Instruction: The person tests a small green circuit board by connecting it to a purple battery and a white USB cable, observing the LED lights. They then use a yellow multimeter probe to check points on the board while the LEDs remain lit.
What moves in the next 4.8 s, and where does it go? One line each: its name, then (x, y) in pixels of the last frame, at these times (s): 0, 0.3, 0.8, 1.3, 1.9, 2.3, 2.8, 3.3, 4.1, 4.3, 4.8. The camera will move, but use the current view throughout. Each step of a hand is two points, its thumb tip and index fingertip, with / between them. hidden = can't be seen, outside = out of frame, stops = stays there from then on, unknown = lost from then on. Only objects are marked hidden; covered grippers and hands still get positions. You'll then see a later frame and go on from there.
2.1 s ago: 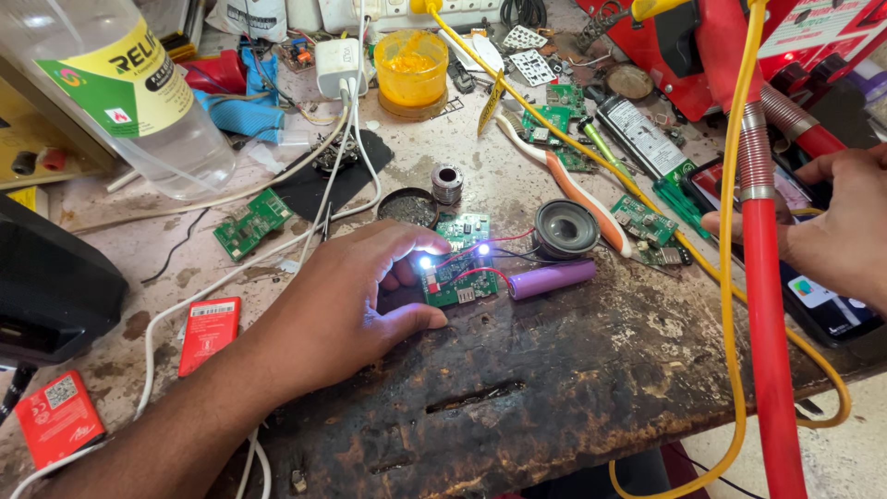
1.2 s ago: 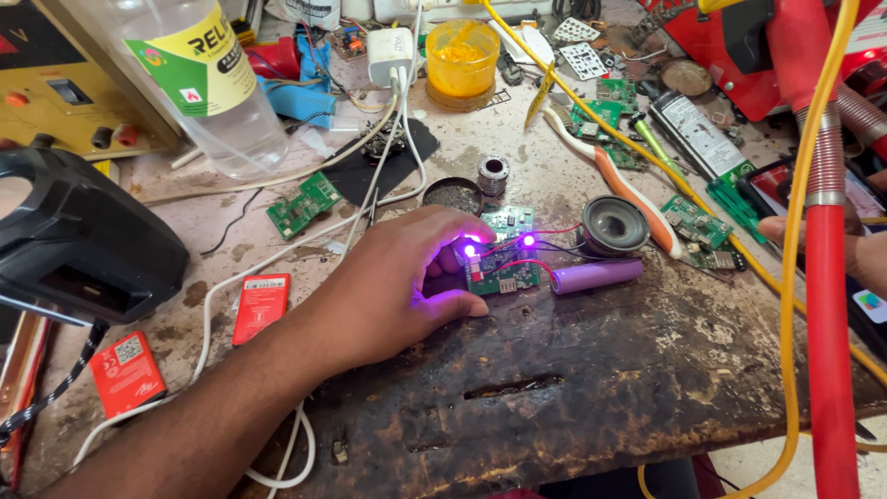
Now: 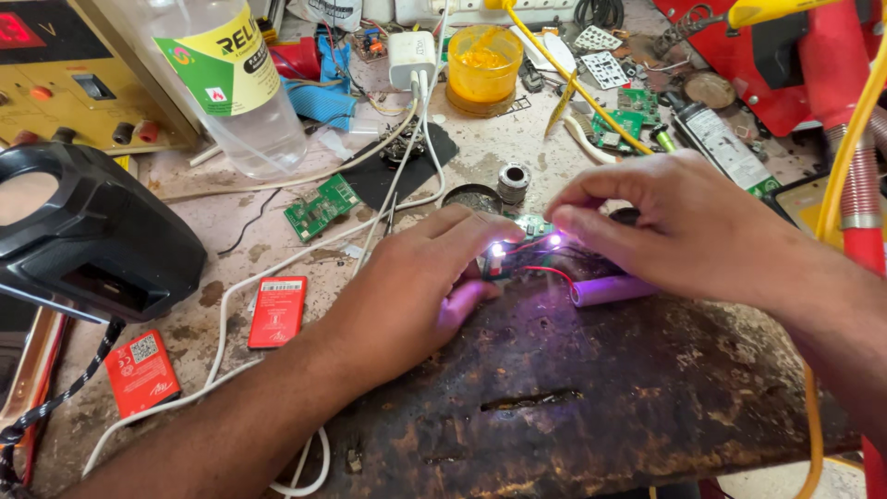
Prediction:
green circuit board with LEDs: (524, 258) (523, 250) (537, 235) (547, 225) (556, 231) (536, 249) (522, 248) stops
left hand: (488, 295)/(512, 231) (493, 291)/(507, 224) (505, 277)/(521, 208) (502, 260)/(518, 201) (519, 217)/(535, 216) (520, 278)/(517, 249) (509, 283)/(512, 213) (505, 291)/(520, 203) (504, 294)/(521, 207) (505, 295)/(526, 207) (505, 294)/(527, 197)
right hand: (562, 227)/(555, 209) (576, 261)/(576, 237) (578, 232)/(561, 220) (603, 232)/(581, 205) (593, 234)/(577, 219) (580, 265)/(570, 245) (578, 256)/(584, 242) stops

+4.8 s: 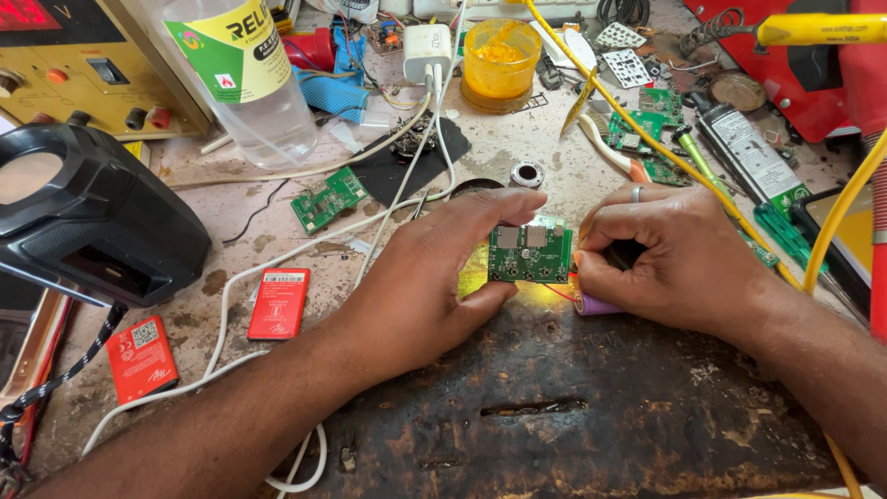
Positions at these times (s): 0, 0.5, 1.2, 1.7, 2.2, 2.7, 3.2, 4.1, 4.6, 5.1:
left hand: (509, 296)/(535, 194) (510, 299)/(535, 190) (513, 298)/(535, 189) (514, 298)/(535, 180) (514, 294)/(530, 177) (515, 290)/(531, 175) (515, 291)/(524, 175) (511, 300)/(527, 177) (512, 311)/(526, 190) (512, 312)/(526, 189)

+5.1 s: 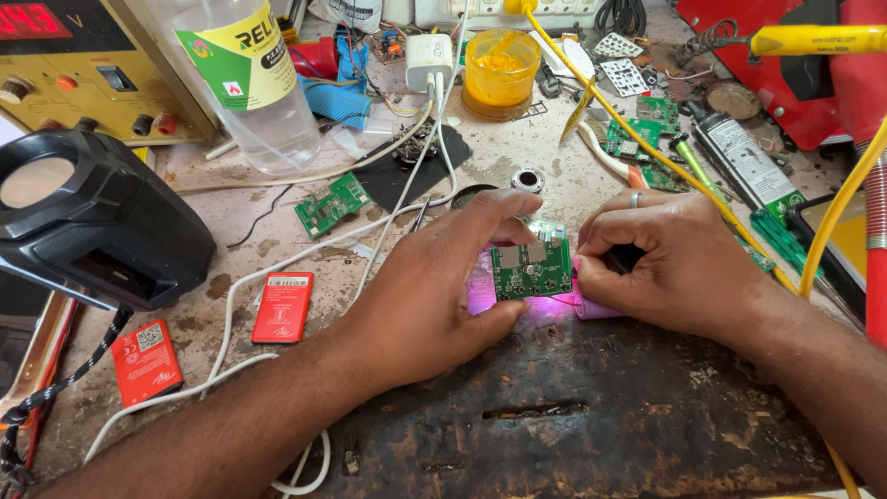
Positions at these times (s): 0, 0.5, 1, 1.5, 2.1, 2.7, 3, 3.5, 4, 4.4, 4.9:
green circuit board with LEDs: (531, 268) (532, 268) (534, 266) (536, 264) (534, 265) (533, 255) (539, 251) (528, 254) (520, 277) stops
white USB cable: (231, 294) (231, 294) (231, 294) (231, 294) (231, 294) (231, 294) (231, 294) (231, 294) (231, 294) (245, 359) (268, 359)
left hand: (514, 314)/(528, 194) (514, 314)/(528, 194) (512, 311)/(532, 193) (515, 308)/(537, 184) (514, 310)/(537, 187) (527, 293)/(525, 178) (495, 258)/(522, 207) (487, 252)/(503, 209) (295, 348)/(297, 298) (99, 468)/(71, 435) (218, 130)/(242, 107)
right hand: (583, 267)/(590, 256) (583, 267)/(590, 256) (584, 268)/(592, 256) (582, 269)/(593, 258) (582, 267)/(589, 256) (583, 247)/(587, 240) (595, 237)/(588, 241) (595, 234)/(589, 231) (594, 238)/(594, 222) (585, 250)/(587, 232) (607, 338)/(537, 286)

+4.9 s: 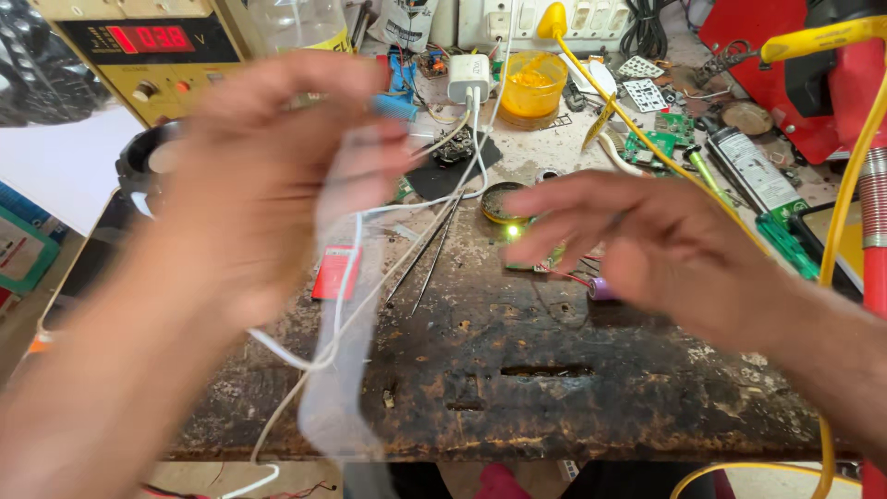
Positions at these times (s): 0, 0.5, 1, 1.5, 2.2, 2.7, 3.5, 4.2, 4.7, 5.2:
green circuit board with LEDs: (534, 255) (534, 255) (545, 248) (544, 249) (546, 249) (548, 255) (551, 258) (551, 231) (553, 235) (557, 223)
white USB cable: (340, 291) (474, 92) (485, 95) (484, 110) (489, 102) (491, 91) (492, 95) (491, 97) (487, 108) (499, 126)
left hand: (343, 107)/(353, 95) (409, 86)/(396, 63) (525, 277)/(536, 220) (515, 272)/(506, 236) (529, 236)/(525, 223) (527, 232)/(530, 225) (531, 236)/(535, 219) (560, 226)/(545, 188) (571, 263)/(540, 161) (572, 260)/(543, 171)
right hand: (590, 248)/(546, 225) (669, 283)/(654, 328) (641, 240)/(617, 238) (623, 272)/(611, 260) (624, 244)/(618, 242) (616, 248)/(611, 239) (617, 240)/(613, 231) (620, 220)/(616, 216) (610, 225)/(604, 219) (631, 207)/(621, 201)

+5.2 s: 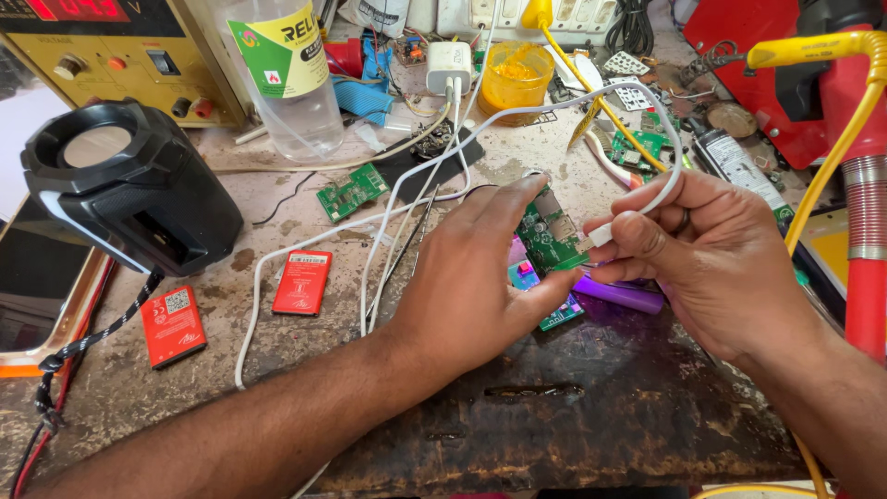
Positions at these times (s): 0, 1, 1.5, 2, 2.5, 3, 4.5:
green circuit board with LEDs: (550, 233) (541, 242) (540, 241) (557, 215) (538, 222) (531, 227) (522, 240)
white USB cable: (485, 122) (483, 130) (479, 128) (490, 96) (466, 177) (467, 280) (395, 418)
left hand: (568, 277)/(538, 176) (557, 285)/(531, 189) (559, 280)/(534, 183) (546, 256)/(533, 196) (529, 272)/(500, 232) (532, 276)/(486, 226) (511, 279)/(483, 205)
right hand: (631, 217)/(620, 210) (621, 237)/(617, 231) (616, 243)/(610, 234) (636, 207)/(635, 195) (603, 255)/(610, 254) (582, 297)/(584, 282) (577, 319)/(583, 301)

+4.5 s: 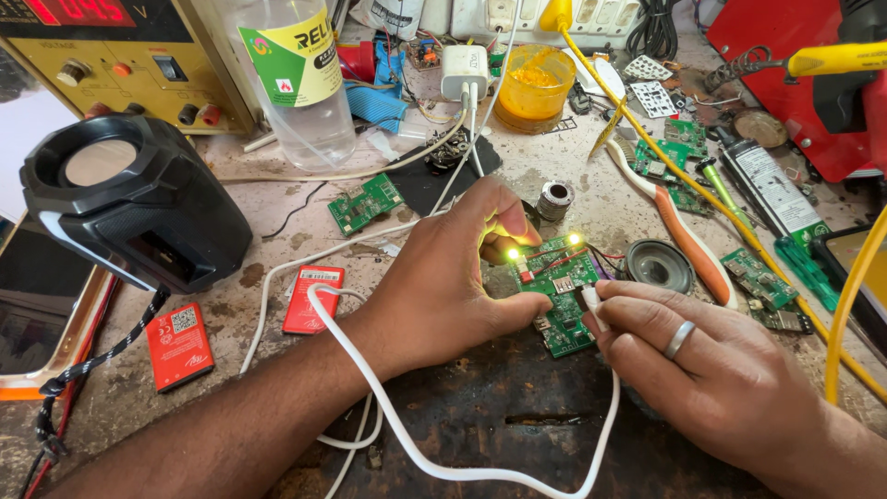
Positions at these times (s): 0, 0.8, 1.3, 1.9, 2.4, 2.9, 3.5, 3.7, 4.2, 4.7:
green circuit board with LEDs: (554, 268) (552, 255) (554, 274) (527, 265) (510, 256) (509, 259) (504, 258) (504, 247) (504, 255) (510, 252)
white USB cable: (416, 457) (446, 152) (466, 75) (420, 87) stops
white dual-port USB charger: (464, 71) (464, 71) (464, 71) (464, 71) (464, 71) (464, 71) outside outside outside outside
small white wall charger: hidden hidden outside outside outside (384, 12) hidden hidden hidden hidden
left hand: (541, 309)/(512, 229) (578, 288)/(543, 201) (579, 321)/(544, 203) (554, 306)/(523, 194) (529, 295)/(509, 184) (532, 300)/(510, 189) (531, 305)/(496, 191) (535, 303)/(496, 188) (529, 307)/(496, 193) (547, 300)/(502, 190)
right hand: (612, 354)/(621, 336) (640, 260)/(634, 241) (614, 290)/(609, 268) outside outside outside outside outside outside outside

